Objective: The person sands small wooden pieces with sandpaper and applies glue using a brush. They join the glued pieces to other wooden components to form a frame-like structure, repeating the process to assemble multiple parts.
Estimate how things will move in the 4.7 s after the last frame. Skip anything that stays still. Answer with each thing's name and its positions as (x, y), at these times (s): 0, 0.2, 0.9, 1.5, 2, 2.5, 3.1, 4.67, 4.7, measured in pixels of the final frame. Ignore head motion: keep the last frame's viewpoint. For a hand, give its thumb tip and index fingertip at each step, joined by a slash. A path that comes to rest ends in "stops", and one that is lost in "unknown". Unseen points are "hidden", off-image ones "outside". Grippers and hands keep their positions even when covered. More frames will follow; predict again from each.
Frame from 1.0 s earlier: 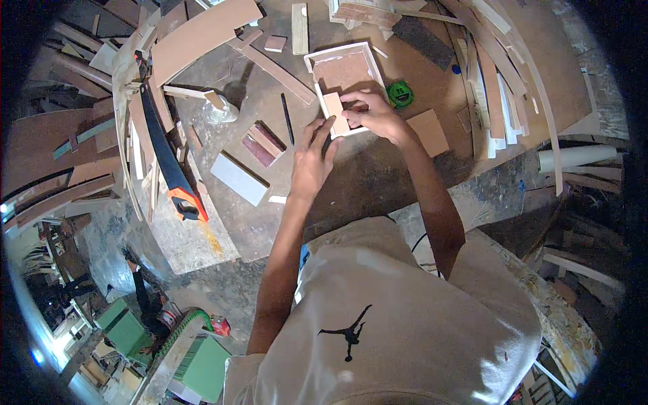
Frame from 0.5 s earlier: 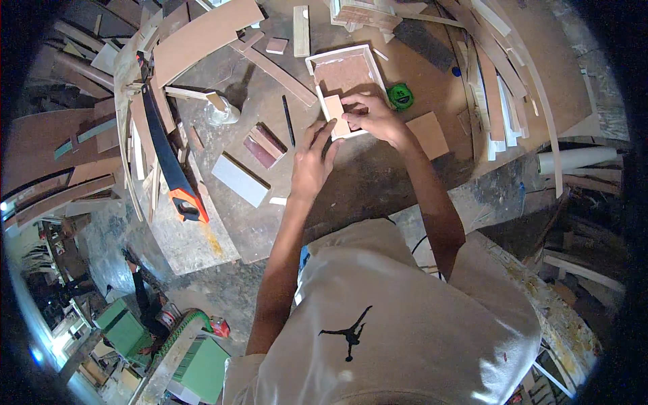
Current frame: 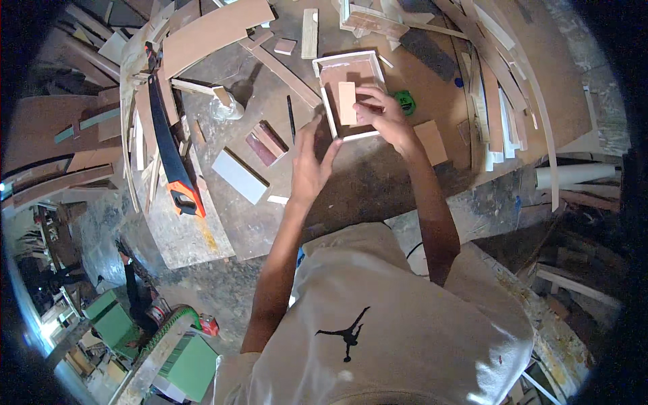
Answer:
small T-shaped wooden piece: (347, 103) (337, 107) (259, 193) (233, 223) (232, 213) (225, 219) (227, 215) (223, 223) (224, 221)
flat wooden glue spreader stick: (224, 98) (224, 98) (224, 98) (218, 95) (222, 102) (214, 94) (226, 194) (253, 248) (261, 248)
left hand: (338, 141)/(323, 119) (331, 146)/(322, 131) (270, 216)/(273, 202) (248, 240)/(251, 225) (249, 236)/(244, 217) (239, 236)/(237, 215) (241, 237)/(238, 221) (235, 251)/(237, 230) (236, 250)/(238, 229)
right hand: (354, 108)/(353, 93) (348, 113)/(343, 93) (290, 156)/(290, 158) (217, 96)/(227, 89) (222, 100)/(233, 96) (219, 82)/(223, 78) (259, 148)/(247, 143) (322, 222)/(301, 211) (329, 214)/(303, 204)

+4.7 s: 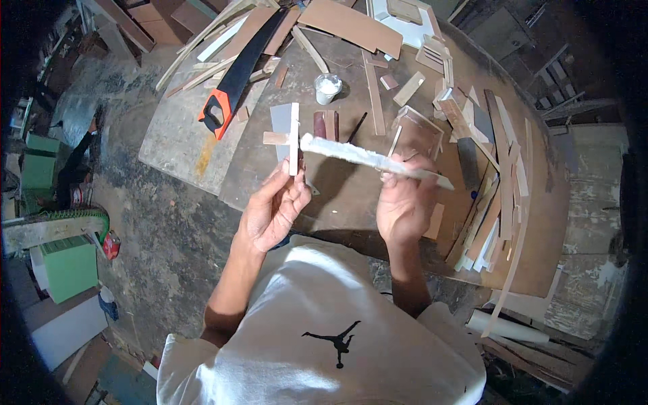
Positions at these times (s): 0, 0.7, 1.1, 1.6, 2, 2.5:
small T-shaped wooden piece: (294, 139) (305, 142) (315, 145) (312, 146) (317, 150) (309, 143)
flat wooden glue spreader stick: (377, 161) (375, 155) (372, 148) (383, 151) (378, 137) (392, 152)
left hand: (280, 168)/(294, 155) (290, 171)/(302, 161) (294, 174)/(308, 163) (294, 174)/(308, 162) (301, 179)/(314, 164) (298, 173)/(304, 159)
right hand: (421, 179)/(408, 162) (420, 162)/(408, 154) (421, 155)/(411, 143) (443, 149)/(426, 135) (426, 132)/(415, 125) (435, 201)/(429, 167)

